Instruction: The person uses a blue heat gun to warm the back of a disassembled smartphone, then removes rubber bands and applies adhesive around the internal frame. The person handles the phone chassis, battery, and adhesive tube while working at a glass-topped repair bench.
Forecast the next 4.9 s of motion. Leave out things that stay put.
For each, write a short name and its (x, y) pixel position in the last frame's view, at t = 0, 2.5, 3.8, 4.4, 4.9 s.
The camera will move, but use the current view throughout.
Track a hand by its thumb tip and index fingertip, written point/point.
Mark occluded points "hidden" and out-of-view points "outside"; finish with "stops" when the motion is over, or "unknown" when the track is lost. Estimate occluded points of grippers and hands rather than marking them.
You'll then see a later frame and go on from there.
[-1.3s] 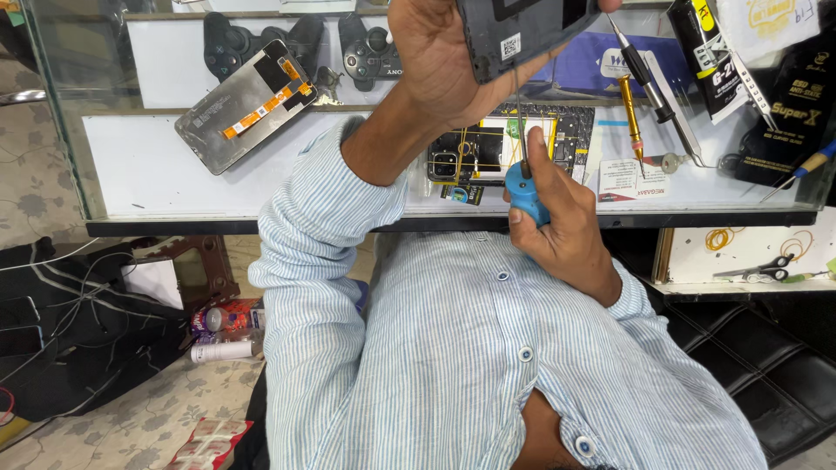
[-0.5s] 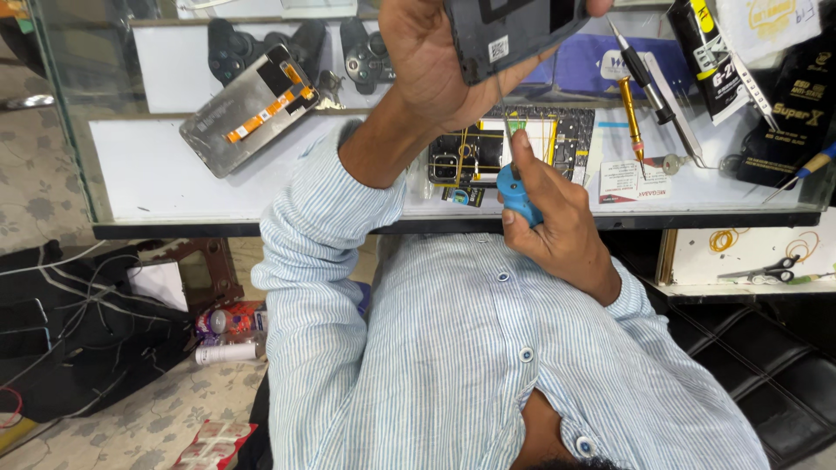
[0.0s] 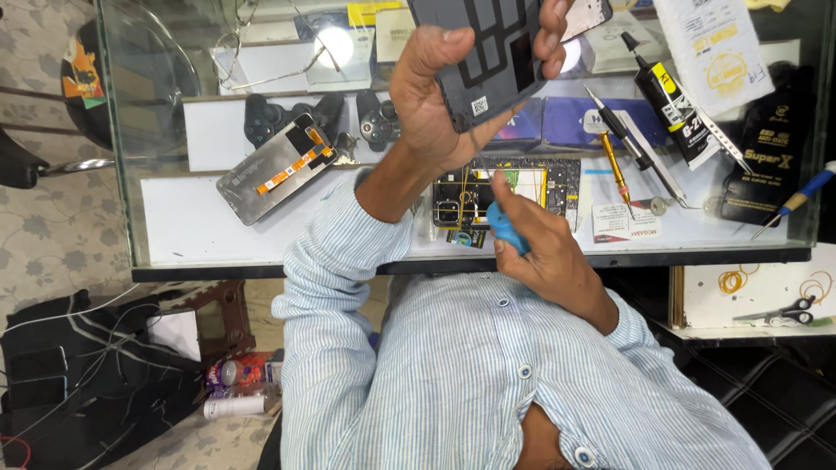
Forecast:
blue handheld rotary tool: (506, 227) (597, 252) (578, 312) (655, 305) (604, 286)
grey phone back cover: (486, 46) hidden (442, 111) stops
left hand: (457, 48)/(530, 17) (486, 203)/(507, 183) (451, 269)/(442, 274) (372, 223)/(378, 213) (448, 224)/(436, 150)
right hand: (499, 245)/(497, 173) (587, 255)/(564, 205) (588, 350)/(539, 300) (635, 322)/(592, 255) (589, 284)/(568, 220)

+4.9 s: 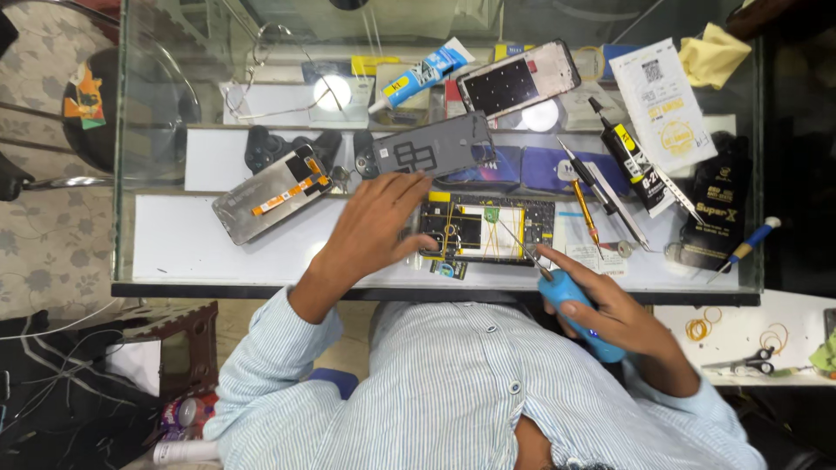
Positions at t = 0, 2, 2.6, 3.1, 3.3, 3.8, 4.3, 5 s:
blue handheld rotary tool: (577, 311) (554, 316) (553, 309) (568, 319) (579, 318) (586, 326) (577, 338) (549, 311)
right hand: (563, 308)/(544, 249) (547, 293)/(548, 252) (547, 288)/(549, 242) (556, 288)/(554, 242) (564, 283)/(558, 240) (569, 294)/(564, 240) (552, 322)/(520, 274) (525, 316)/(511, 282)

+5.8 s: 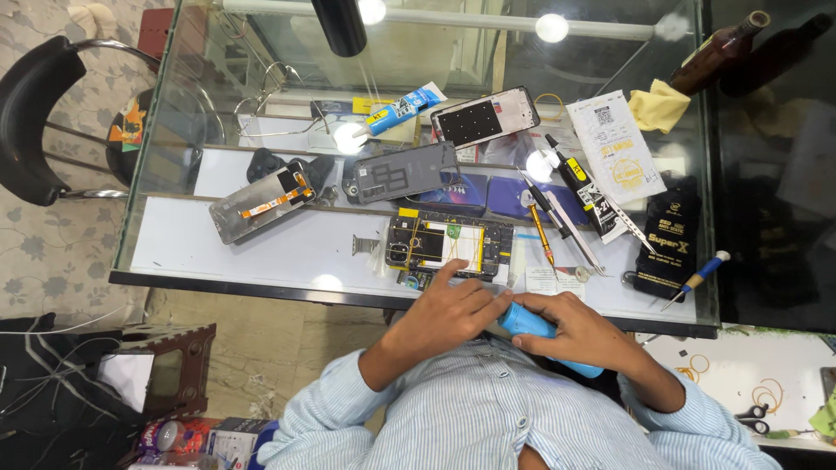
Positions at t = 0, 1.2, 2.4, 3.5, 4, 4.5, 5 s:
blue handheld rotary tool: (538, 330) (539, 253) (547, 241) (531, 246) (523, 272) (514, 274) (521, 243)
left hand: (490, 312)/(503, 298) (434, 287)/(422, 203) (436, 283)/(426, 203) (434, 297)/(426, 212) (438, 262)/(444, 250) (415, 278)/(407, 269) (376, 246)/(354, 223)
right hand: (518, 344)/(504, 303) (550, 264)/(529, 224) (555, 252)/(522, 218) (541, 267)/(501, 220) (528, 289)/(482, 248) (523, 299)/(474, 260) (529, 262)/(498, 228)

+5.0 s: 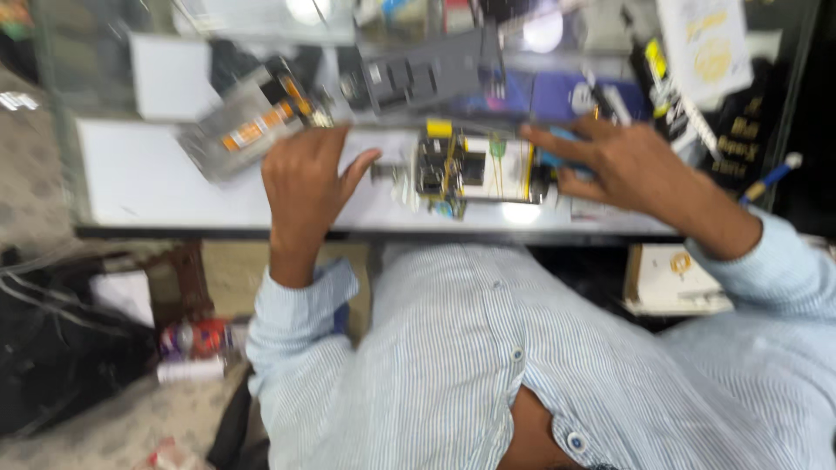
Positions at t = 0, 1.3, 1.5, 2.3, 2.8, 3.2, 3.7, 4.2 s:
blue handheld rotary tool: (559, 149) (527, 153) (524, 149) (522, 156) stops
left hand: (380, 156)/(350, 126) (437, 217)/(409, 137) stops
right hand: (565, 172)/(533, 130) (524, 182)/(494, 143) (519, 178)/(491, 140) (522, 172)/(487, 147) (522, 176)/(487, 152) stops

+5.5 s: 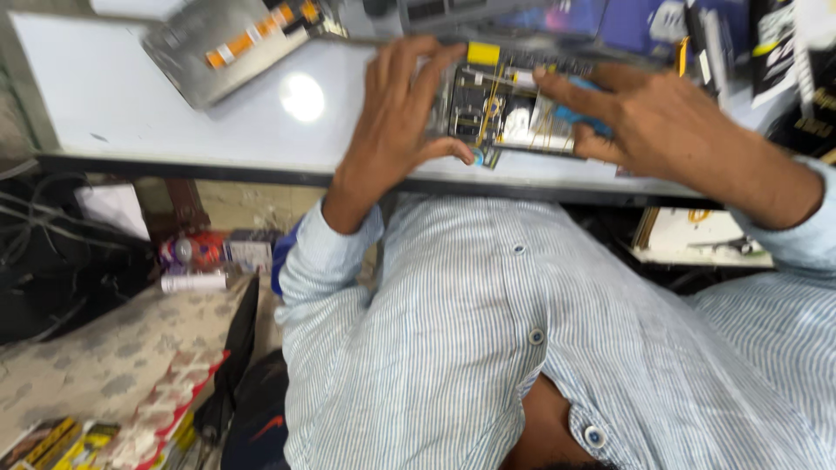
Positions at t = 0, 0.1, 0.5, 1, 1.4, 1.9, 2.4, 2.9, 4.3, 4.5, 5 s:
blue handheld rotary tool: (579, 99) (592, 109) (610, 152) (603, 185) (603, 194) (609, 104) (595, 94) (598, 88) (597, 95) (592, 98) (590, 102)
open phone chassis with rubber bands: (515, 110) (536, 106) (536, 106) (536, 106) (536, 106) (534, 104) (530, 99) (533, 92) (533, 95) stops
left hand: (475, 158)/(457, 55) (481, 134)/(483, 52) (466, 125)/(461, 113) (445, 156)/(433, 150) (410, 145)/(398, 146) (483, 151)/(493, 37) (481, 147)/(504, 31) (488, 136)/(497, 40) (480, 138)/(493, 18) stops
right hand: (578, 131)/(542, 77) (586, 130)/(549, 68) (609, 175)/(548, 116) (605, 216)/(537, 167) (613, 222)/(547, 171) (597, 135)/(572, 68) (583, 127)/(561, 73) (574, 128)/(562, 66) (584, 132)/(562, 64) (583, 134)/(560, 68) (581, 137)/(559, 72)

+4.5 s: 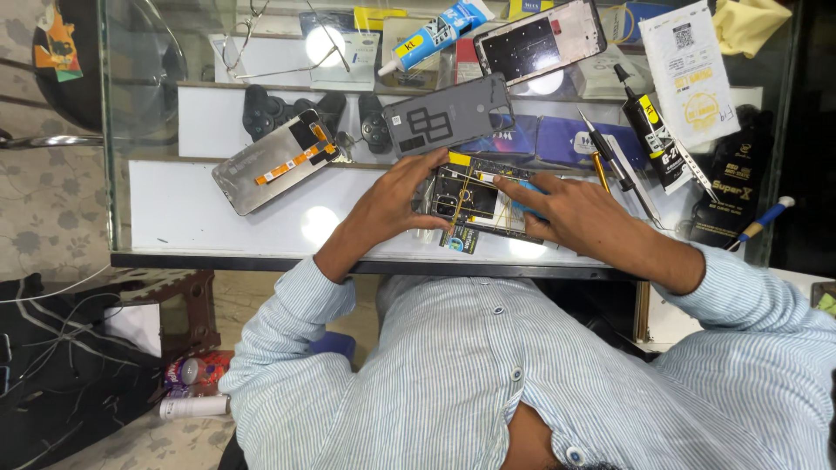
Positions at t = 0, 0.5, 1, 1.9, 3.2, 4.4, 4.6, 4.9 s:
open phone chassis with rubber bands: (489, 202) (489, 205) (489, 204) (484, 204) (472, 200) stops
right hand: (525, 223)/(498, 177) (525, 225)/(498, 180) (525, 227)/(498, 182) (524, 225)/(497, 185) (516, 227)/(488, 186) (520, 235)/(489, 197) stops

